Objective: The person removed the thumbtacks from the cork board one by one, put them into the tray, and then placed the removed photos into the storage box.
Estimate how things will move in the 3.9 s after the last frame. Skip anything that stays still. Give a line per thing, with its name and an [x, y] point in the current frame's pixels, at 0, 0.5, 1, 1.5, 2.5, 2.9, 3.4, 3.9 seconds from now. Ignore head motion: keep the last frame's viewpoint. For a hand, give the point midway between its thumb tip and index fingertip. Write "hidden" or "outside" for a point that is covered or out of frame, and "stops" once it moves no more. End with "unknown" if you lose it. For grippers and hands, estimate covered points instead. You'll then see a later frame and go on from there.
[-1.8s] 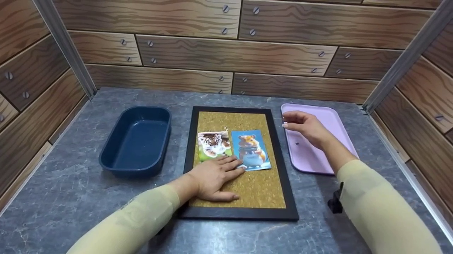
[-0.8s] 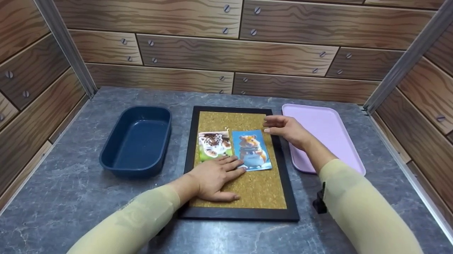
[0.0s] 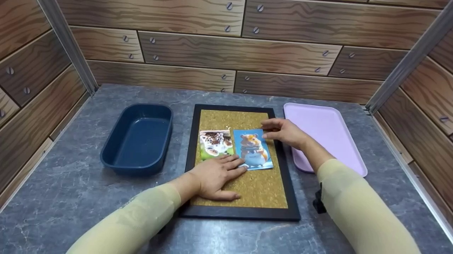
right hand: [268, 133] [266, 135] [266, 134] [266, 132] [268, 146] [269, 149] stops

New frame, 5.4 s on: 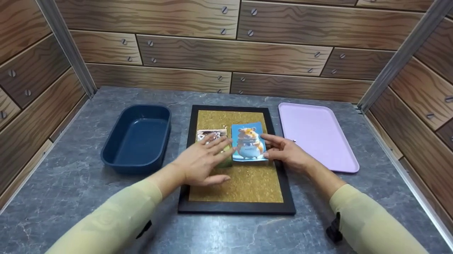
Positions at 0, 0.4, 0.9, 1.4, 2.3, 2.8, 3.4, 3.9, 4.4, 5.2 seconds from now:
blue hamster photo: [248, 142] [248, 140] [243, 139] [234, 132] [212, 121] [201, 114] [186, 109] [174, 108] [163, 111] [155, 118]
left hand: [240, 164] [226, 152] [201, 142] [174, 139] [133, 148] [132, 151] [131, 151] unknown
right hand: [267, 147] [266, 146] [262, 144] [254, 137] [234, 128] [224, 122] [209, 117] [197, 116] [185, 119] [177, 125]

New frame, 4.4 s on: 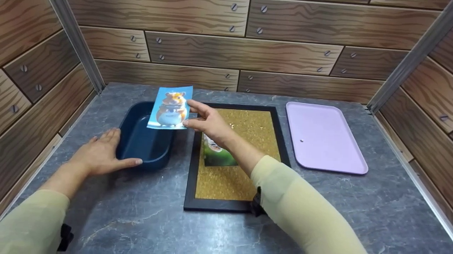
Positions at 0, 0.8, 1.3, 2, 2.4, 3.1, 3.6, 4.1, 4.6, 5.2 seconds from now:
blue hamster photo: [171, 108] [163, 115] [158, 118] [154, 122] [154, 124] [154, 126] [151, 129] [153, 129] [150, 132] [152, 136]
right hand: [193, 116] [184, 122] [178, 125] [174, 128] [173, 130] [172, 131] [170, 131] [170, 131] [169, 131] [176, 121]

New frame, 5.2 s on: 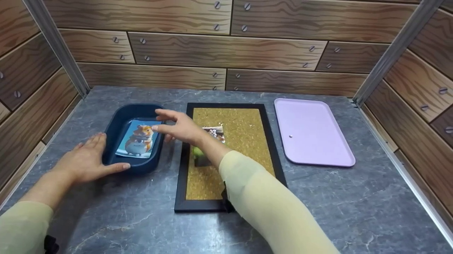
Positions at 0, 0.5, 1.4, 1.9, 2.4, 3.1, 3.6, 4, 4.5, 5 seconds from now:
left hand: [125, 151] [125, 152] [132, 146] [176, 144] [214, 166] [218, 174] unknown
right hand: [163, 123] [179, 111] [221, 100] [232, 103] [230, 109] [223, 119] [219, 122] [220, 125] [220, 129] [219, 131]

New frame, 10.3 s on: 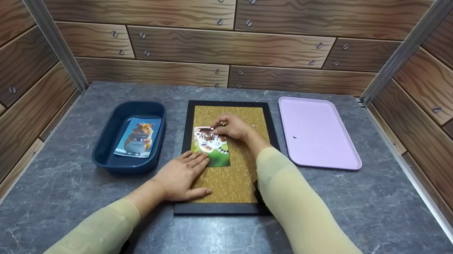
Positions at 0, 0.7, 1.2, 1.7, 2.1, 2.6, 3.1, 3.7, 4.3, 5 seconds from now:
small metal thumbtack: [212, 130] [212, 130] [212, 130] [213, 129] [213, 129] [214, 129] [214, 129] [215, 126] [216, 121] [227, 117]
right hand: [220, 133] [220, 134] [221, 134] [221, 134] [221, 134] [221, 134] [221, 134] [223, 131] [223, 127] [233, 123]

